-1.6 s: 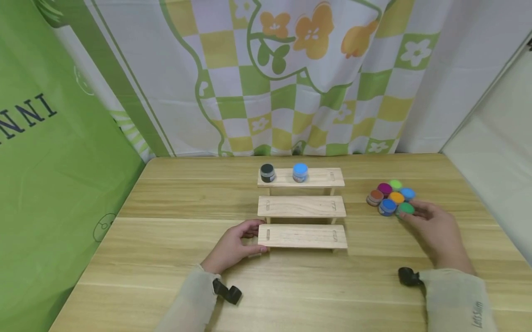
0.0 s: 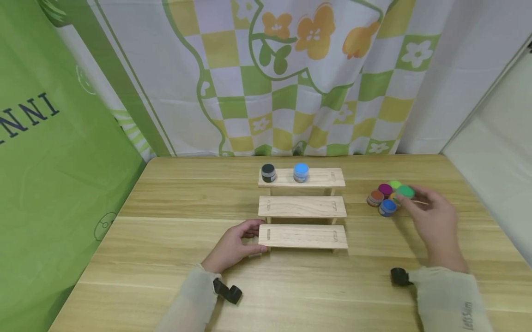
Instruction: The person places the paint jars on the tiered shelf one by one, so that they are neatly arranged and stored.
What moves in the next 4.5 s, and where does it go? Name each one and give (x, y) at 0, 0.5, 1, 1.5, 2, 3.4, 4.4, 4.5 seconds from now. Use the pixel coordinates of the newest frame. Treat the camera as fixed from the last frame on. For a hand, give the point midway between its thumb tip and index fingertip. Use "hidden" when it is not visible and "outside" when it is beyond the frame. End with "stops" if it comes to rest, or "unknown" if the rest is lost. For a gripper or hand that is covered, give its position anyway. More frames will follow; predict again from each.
green-lidded paint jar: (404, 194) (386, 191) (380, 188) (367, 183) (353, 183) (339, 174) stops
right hand: (405, 191) (389, 188) (381, 185) (370, 181) (356, 181) (342, 171) stops

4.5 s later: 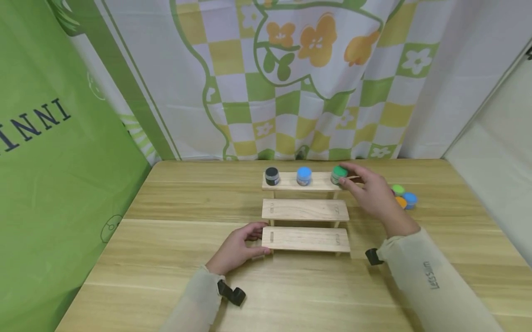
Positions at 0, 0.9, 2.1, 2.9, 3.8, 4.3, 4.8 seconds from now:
right hand: (341, 171) (340, 172) (361, 181) (383, 187) (398, 202) (398, 207) (395, 208)

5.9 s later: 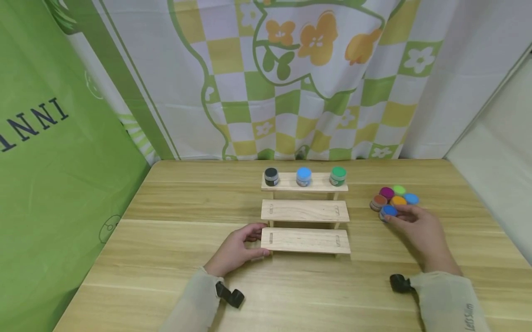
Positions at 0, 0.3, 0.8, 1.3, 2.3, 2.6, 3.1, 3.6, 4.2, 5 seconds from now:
dark blue-lidded paint jar: (388, 213) (388, 212) (388, 212) (386, 210) (367, 208) (360, 209) (350, 211) (338, 213) (324, 217) (304, 211)
right hand: (392, 210) (391, 210) (392, 209) (390, 207) (370, 207) (363, 209) (353, 211) (342, 213) (327, 216) (306, 210)

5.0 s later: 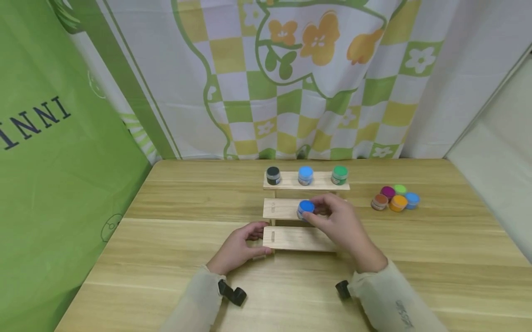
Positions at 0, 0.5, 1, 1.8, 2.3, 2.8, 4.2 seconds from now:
dark blue-lidded paint jar: (306, 209) (296, 208) (287, 206) (280, 203) (277, 203) stops
right hand: (308, 208) (298, 207) (289, 205) (282, 201) (280, 201) (278, 201) (286, 204)

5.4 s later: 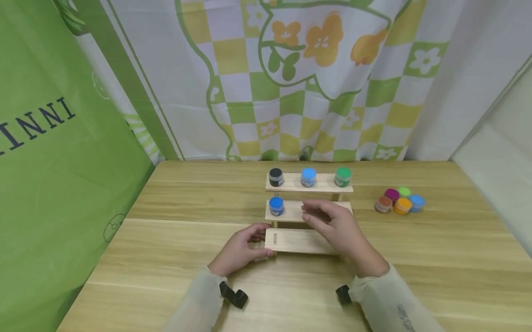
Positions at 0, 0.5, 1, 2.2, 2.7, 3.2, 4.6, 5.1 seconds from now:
right hand: (305, 209) (319, 211) (338, 209) (386, 189) (405, 187) (416, 189) (419, 196) (417, 198)

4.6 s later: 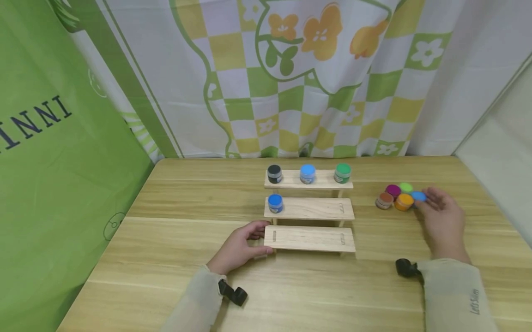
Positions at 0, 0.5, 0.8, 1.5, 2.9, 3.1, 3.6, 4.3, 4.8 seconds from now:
light blue paint jar: (417, 198) (418, 198) (419, 198) (425, 195) (400, 190) (393, 190) (382, 191) (353, 204) (343, 205)
right hand: (421, 193) (419, 194) (421, 193) (428, 191) (404, 187) (398, 186) (384, 187) (357, 201) (347, 202)

